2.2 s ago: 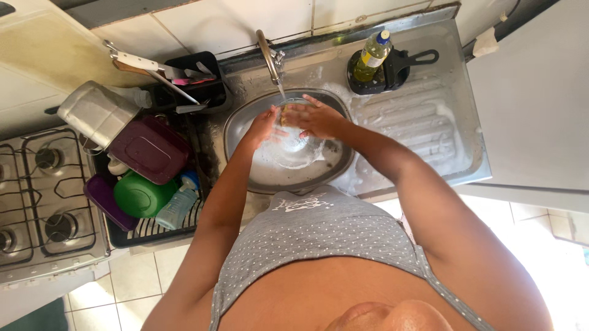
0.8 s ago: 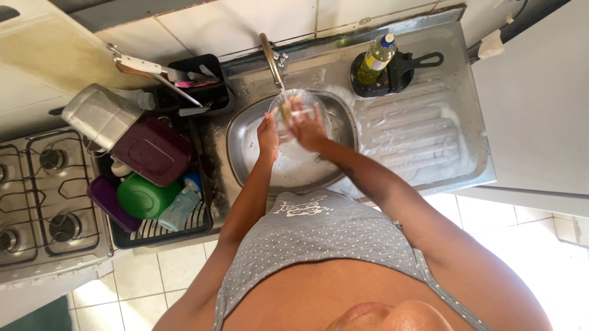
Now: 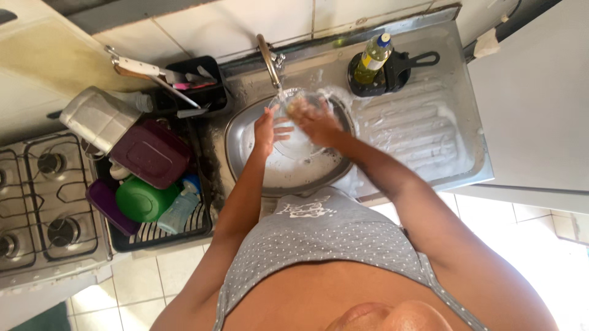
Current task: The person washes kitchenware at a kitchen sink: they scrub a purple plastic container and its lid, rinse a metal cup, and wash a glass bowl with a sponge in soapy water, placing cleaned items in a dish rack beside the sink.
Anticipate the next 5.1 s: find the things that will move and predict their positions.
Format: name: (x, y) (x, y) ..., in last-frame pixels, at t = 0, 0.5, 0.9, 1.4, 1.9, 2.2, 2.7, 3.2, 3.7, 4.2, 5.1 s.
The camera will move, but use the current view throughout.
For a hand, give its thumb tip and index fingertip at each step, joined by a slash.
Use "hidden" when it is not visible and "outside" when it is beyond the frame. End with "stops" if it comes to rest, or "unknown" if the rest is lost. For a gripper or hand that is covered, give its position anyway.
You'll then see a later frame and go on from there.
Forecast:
clear glass bowl: (300, 121) (297, 123) (291, 136) (287, 150) (293, 138) (296, 124) (306, 124) (311, 126) (310, 124) (294, 141) (291, 146)
yellow sponge: (295, 109) (291, 109) (279, 135) (275, 149) (282, 140) (285, 126) (297, 127) (300, 128) (299, 128) (282, 143) (303, 134)
yellow dish soap bottle: (372, 59) (372, 59) (372, 59) (372, 59) (372, 59) (369, 51) (334, 73) (342, 76) (362, 59) (357, 56) (355, 67)
left hand: (266, 109)/(277, 107) (261, 114)/(275, 112) (251, 130)/(266, 126) (247, 143)/(262, 137) (254, 134)/(268, 129) (256, 123)/(270, 117) (266, 125)/(281, 117) (269, 126)/(285, 118) (268, 127)/(283, 118) (250, 143)/(263, 133) (256, 137)/(268, 132)
right hand: (304, 130)/(286, 113) (297, 131)/(283, 115) (294, 74)/(292, 62) (285, 50)/(282, 64) (343, 68)/(369, 61) (349, 58)/(374, 40) (332, 78)/(316, 75) (336, 77)/(328, 74) (349, 68)/(359, 46) (341, 64)/(359, 46) (302, 155)/(292, 139)

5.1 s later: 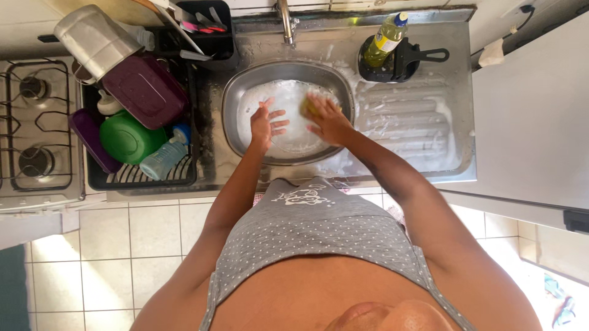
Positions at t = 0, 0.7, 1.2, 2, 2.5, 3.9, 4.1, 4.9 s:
clear glass bowl: (294, 120) (301, 117) (300, 108) (294, 105) (295, 126) (296, 100) (285, 106) (293, 108)
yellow sponge: (310, 109) (289, 112) (276, 125) (271, 102) (293, 100) (274, 101) (296, 125) (274, 104)
left hand: (260, 103)/(272, 100) (264, 101)/(279, 99) (260, 98)/(275, 95) (259, 95)/(271, 93) (276, 89)/(284, 96) (260, 86)/(272, 85) stops
right hand: (305, 130)/(298, 112) (289, 123)/(287, 114) (281, 123)/(277, 110) (275, 127)/(275, 104) (304, 117)/(288, 104) (272, 129)/(269, 110) (299, 141)/(286, 126) (279, 130)/(272, 114)

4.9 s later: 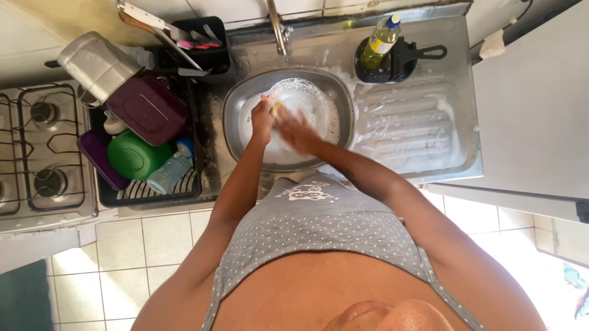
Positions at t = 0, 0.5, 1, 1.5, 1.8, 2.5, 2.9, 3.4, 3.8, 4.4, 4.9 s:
clear glass bowl: (296, 112) (290, 116) (288, 113) (295, 123) (299, 123) (288, 117) (293, 124) (288, 122) (305, 116) (292, 125) (270, 112)
yellow sponge: (277, 109) (281, 102) (294, 111) (310, 122) (324, 115) (279, 109) (276, 89) (282, 124) (272, 97) (284, 112) (299, 119)
left hand: (263, 96)/(274, 93) (259, 103)/(269, 102) (253, 101)/(266, 101) (263, 109)/(282, 121) (267, 110)/(273, 127) (260, 107)/(274, 123) (266, 107)/(271, 125) (262, 116)/(266, 119) (264, 112)/(279, 106) (259, 114)/(271, 109) (242, 102)/(249, 97)
right hand: (283, 135)/(276, 120) (287, 130)/(280, 113) (277, 147)/(271, 130) (322, 119)/(321, 115) (329, 102)/(330, 103) (297, 113)/(293, 95) (285, 89)/(280, 81) (295, 130)/(294, 117) (288, 130)/(284, 102) (305, 131)/(292, 115) (318, 131)/(305, 121)

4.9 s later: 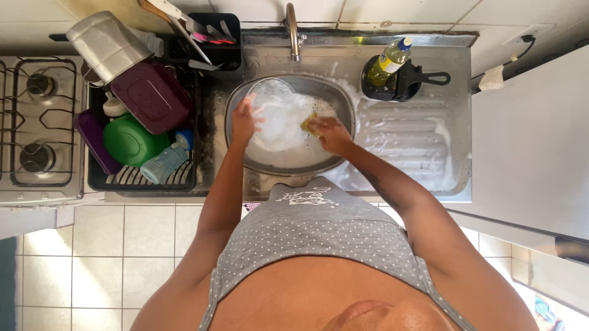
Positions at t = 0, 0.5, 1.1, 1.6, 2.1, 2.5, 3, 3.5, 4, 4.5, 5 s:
clear glass bowl: (274, 114) (279, 118) (300, 115) (306, 118) (296, 114) (310, 108) (341, 101) (293, 105) (292, 100) (296, 93) (302, 86)
left hand: (248, 101)/(255, 96) (250, 99)/(259, 97) (283, 89)/(293, 92) (294, 91)/(299, 94) (291, 82)/(296, 84) (280, 77)/(299, 82) (303, 85)/(324, 93) (276, 92)/(280, 99) (276, 94)/(282, 97) (280, 90)/(285, 94) (268, 86)/(274, 90)
right hand: (319, 138)/(308, 127) (310, 34)/(295, 36) (302, 49)/(311, 33) (276, 69)/(287, 80) (304, 103)/(306, 101) (333, 131)/(324, 131) (365, 111)/(365, 111) (321, 95)/(317, 91) (294, 72)/(296, 65) (295, 72)/(300, 53) (332, 60)/(329, 77)

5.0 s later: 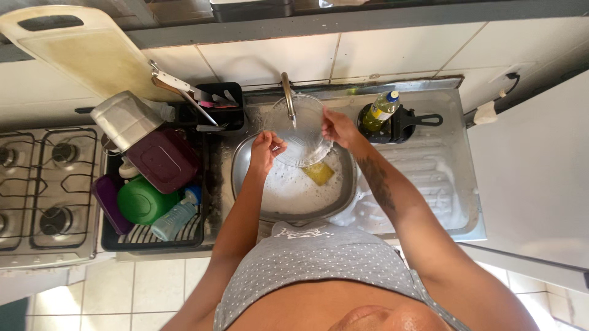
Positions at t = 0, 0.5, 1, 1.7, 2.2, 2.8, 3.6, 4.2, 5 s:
clear glass bowl: (299, 131) (324, 127) (322, 153) (287, 147) (313, 141) (316, 136) (304, 130) (312, 153) (298, 148)
left hand: (269, 132)/(274, 136) (298, 121)/(302, 127) (304, 123)/(317, 130) (269, 124)/(278, 122) (279, 122)/(287, 115) (289, 120)/(296, 114) (279, 113)/(286, 111) (291, 127)/(301, 128) (272, 144)/(274, 149)
right hand: (325, 106)/(324, 121) (354, 112)/(350, 128) (329, 180)/(325, 175) (310, 150)/(293, 139) (298, 179)/(289, 150) (300, 182)/(289, 153) (315, 176)/(309, 150) (334, 163)/(328, 156) (328, 153)/(326, 155)

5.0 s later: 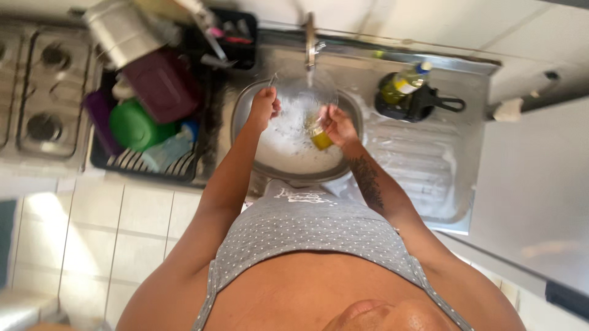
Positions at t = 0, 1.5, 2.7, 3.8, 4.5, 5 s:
clear glass bowl: (302, 101) (128, 143) (127, 139) (139, 130) stops
left hand: (274, 91)/(276, 97) (88, 126)/(85, 137) (85, 116)/(86, 111) (98, 176)/(109, 173) (219, 155)/(191, 147) (233, 132)/(209, 110)
right hand: (331, 110)/(329, 112) (170, 146)/(167, 145) (160, 148)/(161, 145) (245, 97)/(239, 99) (289, 66)/(284, 67) (295, 75)/(292, 79)

